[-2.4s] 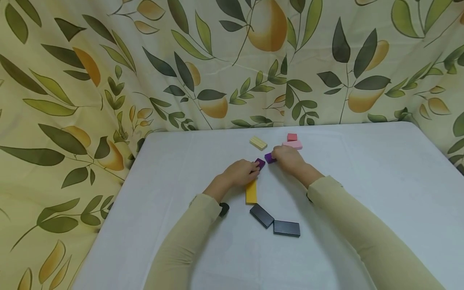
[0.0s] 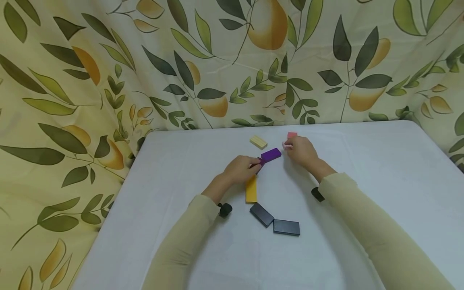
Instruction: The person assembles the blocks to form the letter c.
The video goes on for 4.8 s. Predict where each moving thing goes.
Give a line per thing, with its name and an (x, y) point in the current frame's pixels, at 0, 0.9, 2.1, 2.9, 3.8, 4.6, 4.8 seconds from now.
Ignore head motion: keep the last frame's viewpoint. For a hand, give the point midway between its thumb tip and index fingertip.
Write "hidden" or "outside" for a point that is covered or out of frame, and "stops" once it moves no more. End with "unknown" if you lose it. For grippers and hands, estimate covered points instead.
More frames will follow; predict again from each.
light pink block: (289, 146) (289, 145) (302, 161) (307, 172) (309, 183) (311, 188) (312, 189)
left hand: (269, 164) (262, 177) (278, 200) (284, 208) (293, 221) (296, 228) (295, 228)
right hand: (295, 146) (301, 148) (313, 164) (318, 175) (321, 186) (323, 192) (323, 193)

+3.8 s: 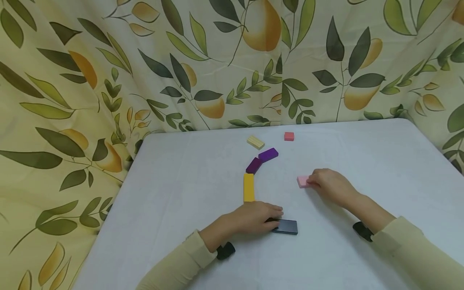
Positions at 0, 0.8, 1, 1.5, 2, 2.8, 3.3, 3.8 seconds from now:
light pink block: (305, 181) (307, 186) (307, 187) (307, 189) (308, 194) (308, 205) (307, 211) (307, 217)
right hand: (317, 184) (319, 190) (320, 191) (320, 193) (320, 198) (321, 210) (320, 216) (321, 221)

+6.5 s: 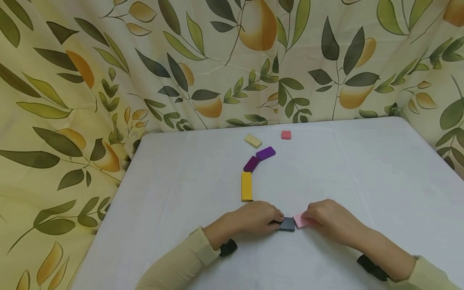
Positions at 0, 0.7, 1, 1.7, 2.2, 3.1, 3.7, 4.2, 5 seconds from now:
cream block: (253, 140) (253, 140) (253, 140) (253, 140) (253, 140) (251, 140) (256, 140) (266, 140) (277, 143)
left hand: (290, 223) (290, 215) (285, 197) (271, 171) (272, 162) stops
right hand: (314, 222) (307, 207) (300, 190) (281, 162) (272, 148) (266, 151) (270, 150) (281, 147) (290, 149)

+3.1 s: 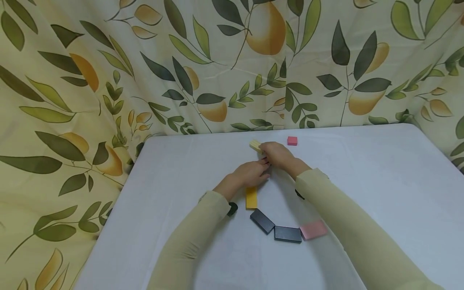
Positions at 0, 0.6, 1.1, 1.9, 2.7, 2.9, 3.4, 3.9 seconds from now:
cream block: (257, 146) (261, 146) (273, 146) (284, 149) (288, 153) stops
right hand: (272, 156) (276, 156) (287, 152) (297, 155) (303, 159) stops

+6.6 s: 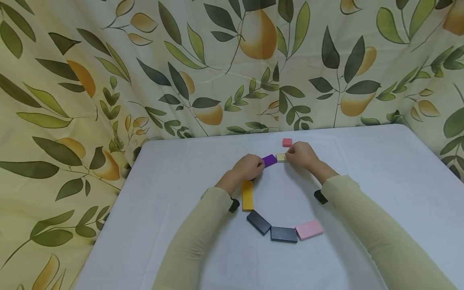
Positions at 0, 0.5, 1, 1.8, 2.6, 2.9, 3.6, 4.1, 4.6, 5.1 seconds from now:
small coral red block: (287, 143) (287, 143) (286, 143) (297, 144) (311, 153) (313, 159) (316, 167) (319, 173) (321, 181) (322, 188)
left hand: (270, 169) (275, 167) (278, 175) (289, 193) (296, 211) (301, 223) (311, 237) stops
right hand: (296, 155) (296, 147) (294, 148) (304, 147) (318, 159) (320, 163) (323, 169) (327, 177) (330, 186) (330, 192)

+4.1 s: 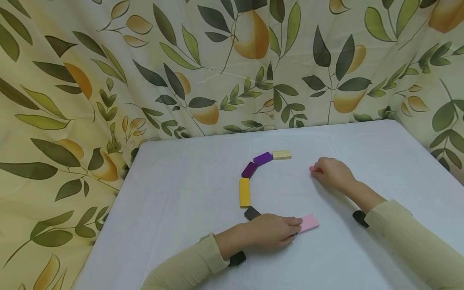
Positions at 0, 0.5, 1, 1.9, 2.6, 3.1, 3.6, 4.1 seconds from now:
small coral red block: (313, 169) (315, 177) (316, 183) (318, 195) (318, 202) (319, 206) (319, 209) (318, 211)
right hand: (321, 173) (324, 181) (324, 187) (327, 200) (327, 209) (327, 213) (327, 216) (326, 219)

